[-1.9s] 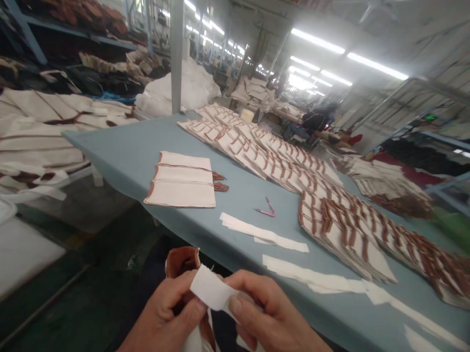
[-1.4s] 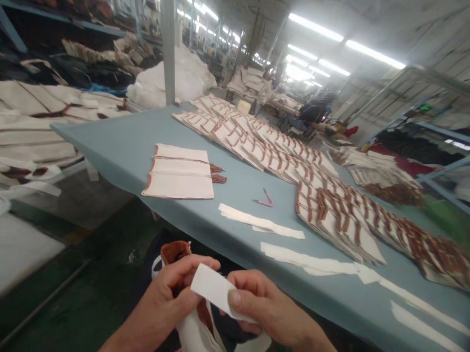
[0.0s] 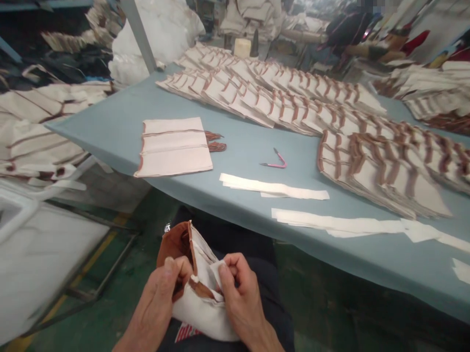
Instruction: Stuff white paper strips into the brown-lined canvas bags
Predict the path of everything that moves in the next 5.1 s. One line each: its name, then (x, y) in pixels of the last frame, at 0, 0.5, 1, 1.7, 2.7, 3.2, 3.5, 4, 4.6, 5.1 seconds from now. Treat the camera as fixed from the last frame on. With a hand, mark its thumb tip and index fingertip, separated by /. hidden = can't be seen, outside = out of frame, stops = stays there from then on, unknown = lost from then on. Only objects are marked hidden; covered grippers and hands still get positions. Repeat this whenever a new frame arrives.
white paper strip: (216, 273) (229, 276) (214, 299) (211, 287) (216, 298) (214, 291) (216, 313) (194, 327) (222, 337) (224, 348)
brown-lined canvas bag: (195, 286) (197, 285) (206, 276) (200, 272) (210, 271) (209, 270) (211, 276) (206, 291) (220, 302) (226, 304)
left hand: (183, 257)/(183, 298) (189, 286)/(190, 293) (208, 268)/(209, 296) (208, 263)/(204, 296) (205, 292)/(212, 285) (206, 283)/(217, 292) (201, 288)/(206, 304) (200, 286)/(190, 315) (196, 293)/(206, 299) (196, 300)/(195, 314)
right hand: (218, 263)/(219, 272) (228, 264)/(226, 277) (212, 290)/(211, 296) (218, 268)/(215, 280) (225, 294)/(221, 298) (222, 295)/(216, 290) (239, 297)/(230, 284) (199, 288)/(194, 289) (218, 283)/(226, 296) (214, 291)/(231, 298)

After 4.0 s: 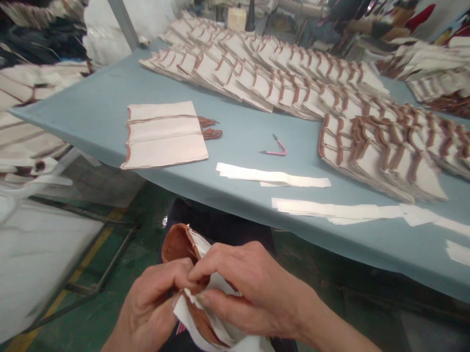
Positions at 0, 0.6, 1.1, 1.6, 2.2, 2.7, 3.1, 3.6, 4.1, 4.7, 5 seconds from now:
white paper strip: (192, 330) (223, 335) (225, 347) (228, 351) (228, 339) (230, 337) (231, 346) (231, 349) (222, 351) outside outside
brown-lined canvas bag: (203, 291) (220, 300) (226, 302) (230, 310) (224, 304) (227, 306) (224, 290) (223, 286) (216, 292) (207, 299) (207, 298)
left hand: (197, 286)/(187, 316) (194, 292)/(205, 297) (193, 299)/(194, 314) (203, 294)/(205, 312) (212, 300)/(213, 309) (223, 302)/(212, 323) (230, 322)/(219, 334) (229, 311)/(211, 337) unknown
right hand: (196, 290)/(190, 291) (217, 281)/(226, 295) (212, 290)/(231, 297) (223, 294)/(222, 303) (224, 291)/(226, 298) (227, 300)/(232, 310) (228, 320)/(237, 334) (237, 318)/(237, 338) (243, 275)/(237, 287) (209, 325)/(209, 319) (215, 313)/(221, 324)

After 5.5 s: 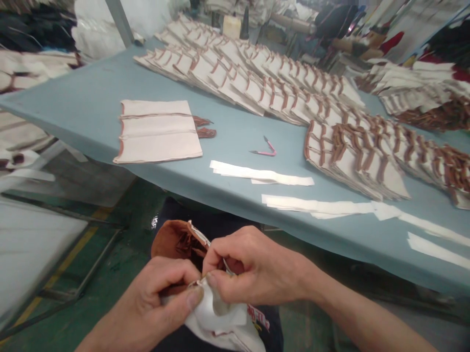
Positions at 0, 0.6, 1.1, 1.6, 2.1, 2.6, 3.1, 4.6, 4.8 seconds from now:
white paper strip: (211, 315) (202, 310) (203, 286) (199, 285) (198, 266) (199, 251) (199, 245) (197, 261) (194, 261)
brown-lined canvas bag: (209, 295) (206, 299) (206, 293) (203, 291) (191, 274) (183, 260) (183, 257) (189, 263) (189, 264)
left hand: (196, 285)/(182, 311) (201, 292)/(179, 303) (197, 279)/(178, 290) (199, 285)/(185, 287) (187, 246)/(166, 276) (187, 240)/(180, 270) (191, 241)/(182, 273) (181, 230)/(193, 275) (190, 242)/(186, 277)
right hand: (219, 280)/(218, 289) (214, 279)/(216, 290) (208, 261)/(209, 271) (206, 261)/(208, 269) (188, 244)/(187, 243) (188, 258)/(204, 265) (194, 245)/(208, 266) (191, 248)/(217, 265) (188, 249)/(214, 269)

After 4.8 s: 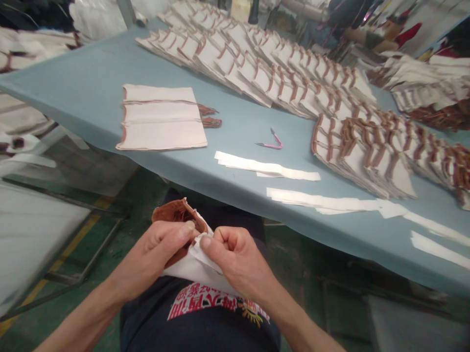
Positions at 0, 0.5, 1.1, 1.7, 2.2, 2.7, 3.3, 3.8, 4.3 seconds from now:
white paper strip: (200, 249) (200, 253) (200, 255) (202, 250) (202, 250) (206, 246) (206, 261) (217, 285) (211, 289)
brown-lined canvas bag: (195, 252) (189, 253) (191, 253) (195, 251) (196, 251) (197, 252) (198, 255) (200, 262) (191, 258)
left hand: (196, 230)/(191, 265) (197, 241)/(180, 270) (204, 241)/(179, 262) (202, 233)/(182, 259) (206, 238)/(181, 260) (204, 235)/(194, 264) (203, 251)/(201, 263) (201, 254)/(204, 265) (183, 247)/(175, 277)
right hand: (194, 237)/(220, 258) (196, 245)/(209, 266) (193, 248)/(216, 264) (190, 243)/(218, 256) (189, 246)/(218, 258) (192, 247)/(219, 259) (196, 247)/(216, 265) (219, 249)/(216, 238) (187, 246)/(181, 237)

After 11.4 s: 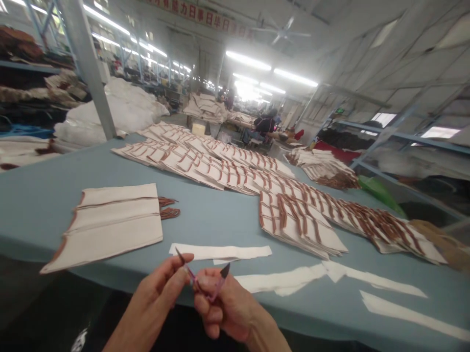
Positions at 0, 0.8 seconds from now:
pink thread snips: (206, 286) outside
right hand: (199, 271)/(201, 288) (212, 325)/outside

